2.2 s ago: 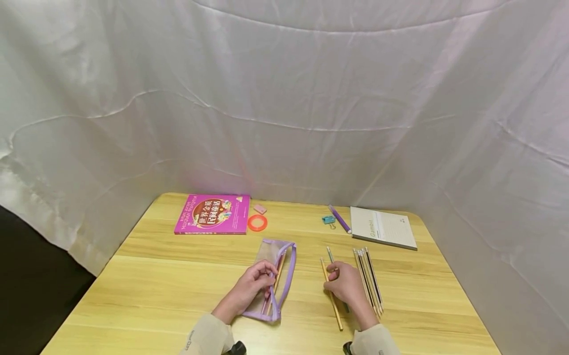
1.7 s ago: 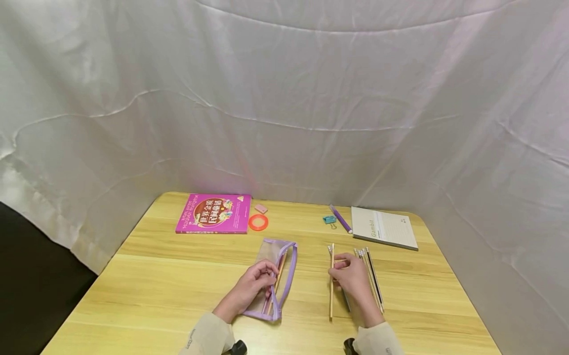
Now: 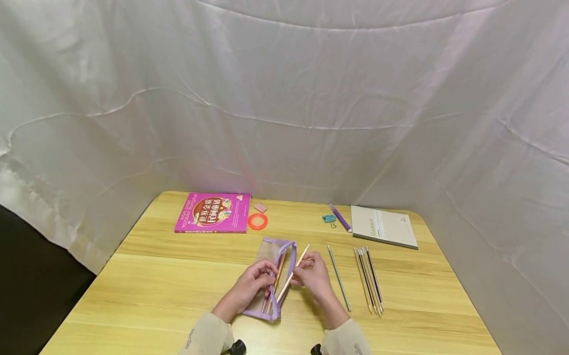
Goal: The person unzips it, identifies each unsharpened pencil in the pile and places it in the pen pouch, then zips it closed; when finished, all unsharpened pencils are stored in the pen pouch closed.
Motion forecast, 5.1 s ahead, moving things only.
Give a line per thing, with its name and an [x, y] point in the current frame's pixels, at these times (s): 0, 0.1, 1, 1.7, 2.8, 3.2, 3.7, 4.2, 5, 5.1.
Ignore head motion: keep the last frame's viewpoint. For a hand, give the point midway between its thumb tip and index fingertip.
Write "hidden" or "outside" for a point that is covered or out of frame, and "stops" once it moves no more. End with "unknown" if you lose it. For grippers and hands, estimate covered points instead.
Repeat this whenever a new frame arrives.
yellow unsharpened pencil: [293, 274] [292, 275] [281, 279] stops
light blue unsharpened pencil: [339, 278] [339, 278] [339, 278] [339, 278] [339, 278] [339, 278] [335, 280] [329, 274] [311, 267] [305, 268]
right hand: [299, 265] [297, 267] [285, 272] [284, 272] [309, 261] [339, 258] [335, 272] [330, 264] [314, 261] [309, 262]

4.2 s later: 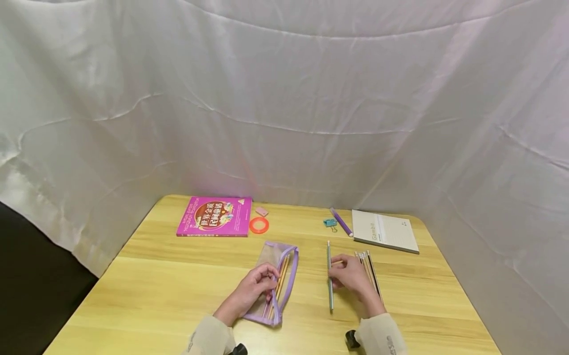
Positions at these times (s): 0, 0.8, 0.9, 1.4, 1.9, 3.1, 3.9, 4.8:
light blue unsharpened pencil: [330, 277] [312, 271] [306, 271] [295, 274] [290, 278] [282, 285] stops
right hand: [332, 268] [315, 264] [310, 265] [297, 272] [291, 277] [286, 281] [289, 280] [296, 269]

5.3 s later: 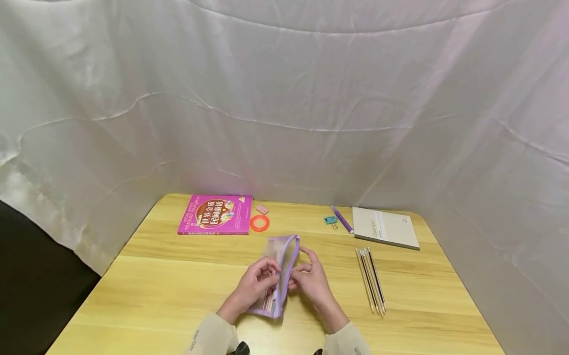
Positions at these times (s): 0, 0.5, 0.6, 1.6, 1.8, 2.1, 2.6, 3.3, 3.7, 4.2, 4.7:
clear mesh pen pouch with purple trim: [276, 275] [286, 270] [287, 269] [297, 257] [297, 257] [297, 256] [297, 255] [296, 256] [296, 256] [291, 261] [290, 259]
left hand: [281, 275] [292, 304] [291, 302] [284, 284] [284, 281] [282, 281] [282, 280] [284, 281] [282, 281] [255, 272] [253, 270]
right hand: [297, 259] [304, 255] [305, 255] [298, 275] [291, 285] [288, 292] [285, 294] [293, 284] [297, 280] [339, 258] [337, 257]

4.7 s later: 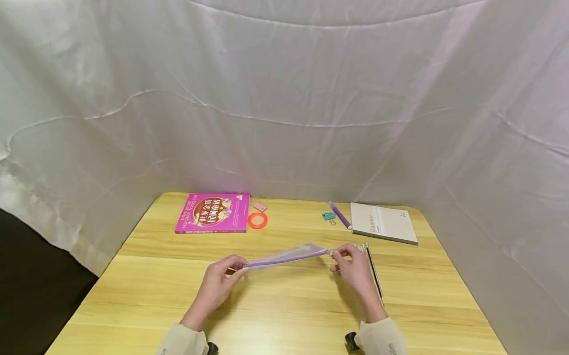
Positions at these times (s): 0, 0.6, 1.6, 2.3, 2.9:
clear mesh pen pouch with purple trim: [288, 256] [286, 259] [285, 268] [285, 267] [285, 262]
right hand: [335, 253] [334, 259] [329, 284] [325, 281] [325, 278]

